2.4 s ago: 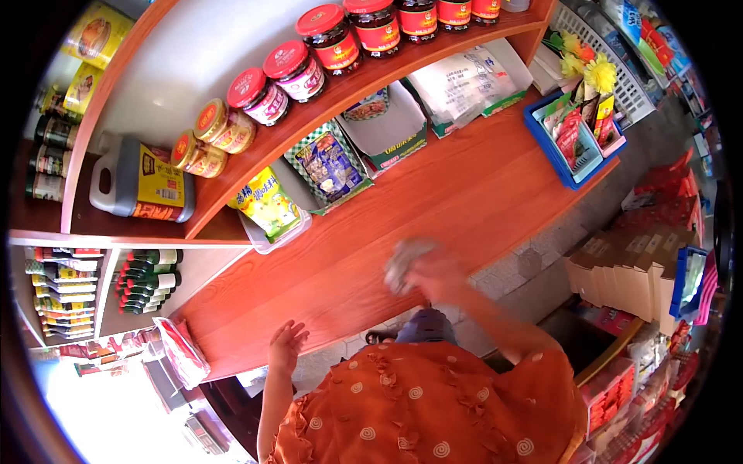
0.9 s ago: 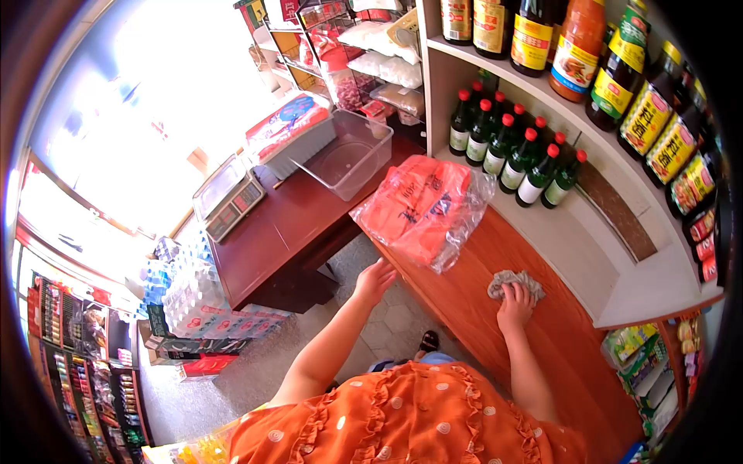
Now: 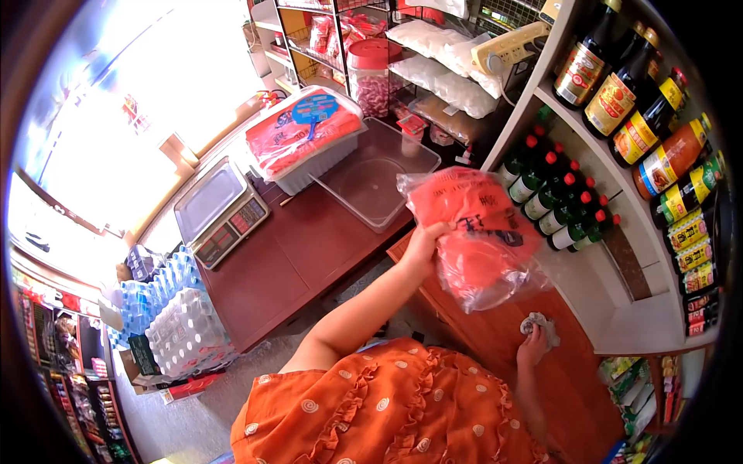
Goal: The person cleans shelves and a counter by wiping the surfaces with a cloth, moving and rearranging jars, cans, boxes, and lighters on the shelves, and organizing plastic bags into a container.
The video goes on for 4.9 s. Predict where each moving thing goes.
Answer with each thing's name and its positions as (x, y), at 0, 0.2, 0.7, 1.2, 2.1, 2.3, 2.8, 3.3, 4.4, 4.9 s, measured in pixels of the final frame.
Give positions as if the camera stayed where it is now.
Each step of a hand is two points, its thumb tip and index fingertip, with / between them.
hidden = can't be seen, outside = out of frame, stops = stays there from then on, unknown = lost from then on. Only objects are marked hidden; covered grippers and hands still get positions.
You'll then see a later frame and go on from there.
grey cleaning cloth: (539, 328) (538, 330) (527, 277) (472, 210) (513, 348) (523, 365) (524, 366) (524, 366) (526, 372) (543, 401)
red plastic bags in clear wrapper: (476, 235) (457, 196) (306, 209) (234, 236) (434, 229) (442, 226) (373, 170) (374, 181) (529, 317) (602, 331)
clear plastic container: (375, 174) (375, 174) (375, 174) (375, 174) (375, 174) (375, 174) (375, 174) (378, 178) (520, 323) (597, 333)
left hand: (450, 224)/(453, 217) (400, 187)/(408, 186) (227, 214)/(243, 212) (203, 246)/(215, 243) (363, 204)/(369, 201) (391, 202)/(404, 207) (338, 207)/(335, 215) (363, 197)/(374, 205) (503, 316)/(502, 322) (584, 341)/(576, 346)
right hand: (532, 336)/(536, 324) (530, 336)/(535, 324) (512, 268)/(521, 258) (473, 226)/(470, 215) (505, 361)/(505, 355) (513, 379)/(520, 369) (516, 378)/(522, 366) (514, 378)/(522, 367) (510, 382)/(518, 371) (531, 415)/(538, 406)

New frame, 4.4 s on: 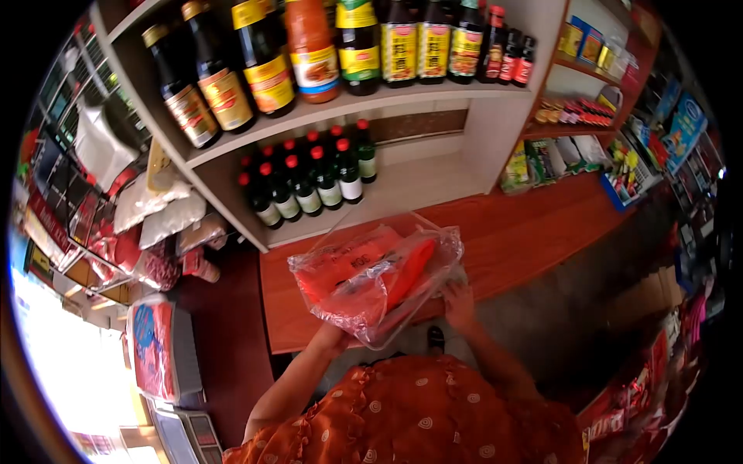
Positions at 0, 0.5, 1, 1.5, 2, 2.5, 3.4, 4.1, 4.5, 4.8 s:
grey cleaning cloth: (450, 278) (490, 270) (542, 217) (483, 267) (568, 334) (588, 342) (543, 218) stops
red plastic bags in clear wrapper: (369, 276) (442, 192) (403, 250) (413, 258) (554, 235) (594, 204) (602, 200) (608, 168) (633, 167) (650, 191)
clear plastic container: (381, 278) (473, 180) (471, 227) (463, 249) (578, 231) (603, 205) (607, 200) (614, 198) stops
left hand: (352, 301)/(366, 298) (443, 215)/(447, 222) (398, 272)/(396, 268) (406, 279)/(406, 279) (542, 240)/(537, 245) (594, 214)/(586, 219) (603, 225)/(607, 220) (604, 207)/(599, 193) (596, 215)/(593, 213) (605, 201)/(602, 197)
right hand: (449, 299)/(442, 288) (503, 284)/(496, 275) (541, 222)/(539, 212) (495, 284)/(490, 272) (581, 325)/(581, 322) (599, 332)/(597, 328) (626, 228)/(626, 212) (626, 168)/(623, 160) (650, 167)/(647, 161) (665, 190)/(664, 185)

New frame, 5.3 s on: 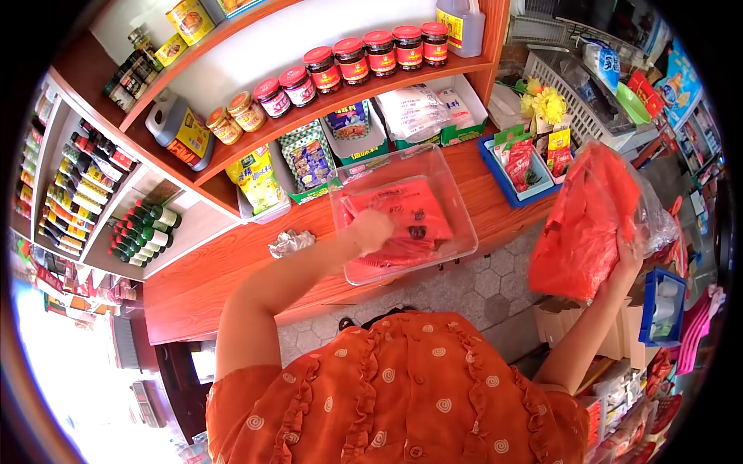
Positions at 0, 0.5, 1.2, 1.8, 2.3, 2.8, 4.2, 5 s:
grey cleaning cloth: (291, 242) (291, 242) (291, 242) (291, 242) (291, 242) (299, 222) (148, 310) (287, 280)
red plastic bags in clear wrapper: (594, 220) (570, 179) (393, 214) (428, 198) stops
clear plastic container: (403, 215) (403, 215) (403, 215) (425, 195) stops
left hand: (380, 236)/(386, 229) (379, 248)/(387, 233) (366, 263)/(363, 240) (386, 243)/(389, 225) (268, 340)/(265, 331) (239, 406)/(236, 403) (160, 385)/(162, 383) (180, 312)/(176, 301)
right hand: (620, 232)/(625, 218) (589, 205)/(597, 180) (408, 247)/(401, 220) (478, 202)/(480, 177) (280, 285)/(268, 265) (286, 237)/(285, 222) (150, 324)/(147, 320) (276, 294)/(279, 282)

